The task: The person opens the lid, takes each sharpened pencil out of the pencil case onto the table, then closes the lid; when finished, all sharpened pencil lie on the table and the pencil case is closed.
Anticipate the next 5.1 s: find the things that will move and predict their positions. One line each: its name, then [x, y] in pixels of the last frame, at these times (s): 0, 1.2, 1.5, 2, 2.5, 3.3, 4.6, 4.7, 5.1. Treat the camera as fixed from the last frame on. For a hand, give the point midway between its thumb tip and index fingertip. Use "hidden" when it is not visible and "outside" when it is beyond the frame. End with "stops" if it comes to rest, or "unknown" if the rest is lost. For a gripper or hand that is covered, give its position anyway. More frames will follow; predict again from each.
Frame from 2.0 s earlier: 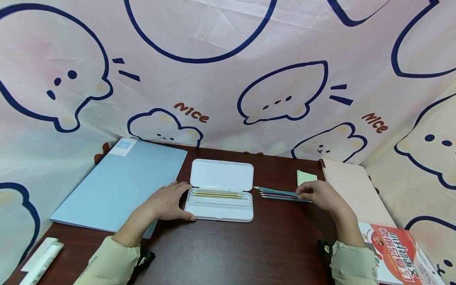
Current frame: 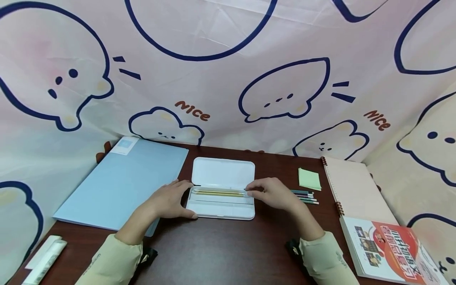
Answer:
yellow pencil: [221, 193] [224, 202] [243, 192] [280, 195] [289, 202] stops
right hand: [242, 192] [238, 200] [256, 194] [293, 198] [302, 203] [297, 199] [228, 201] [228, 202] [230, 206]

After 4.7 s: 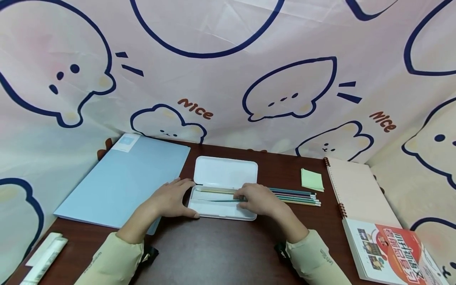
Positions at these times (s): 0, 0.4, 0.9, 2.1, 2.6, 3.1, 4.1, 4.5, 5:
light blue pencil: [223, 200] [225, 203] [231, 192] [292, 205] stops
beige pencil: [222, 190] [222, 190] [222, 190] [222, 190] [222, 190] [222, 190] [222, 190] [225, 194] [222, 203]
right hand: [230, 202] [232, 206] [240, 198] [303, 206] [300, 206] [297, 204] [252, 193] [228, 200] [221, 204]

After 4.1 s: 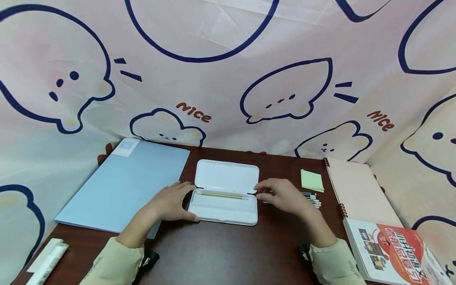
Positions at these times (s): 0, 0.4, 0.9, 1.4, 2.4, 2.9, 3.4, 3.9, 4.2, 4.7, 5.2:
beige pencil: [225, 195] [224, 196] [222, 205] [226, 201] [289, 199] [292, 206] [290, 207] [298, 213] stops
right hand: [251, 194] [228, 202] [221, 206] [227, 202] [293, 201] [296, 206] [294, 206] [273, 184] [258, 173] [251, 168] [243, 207]

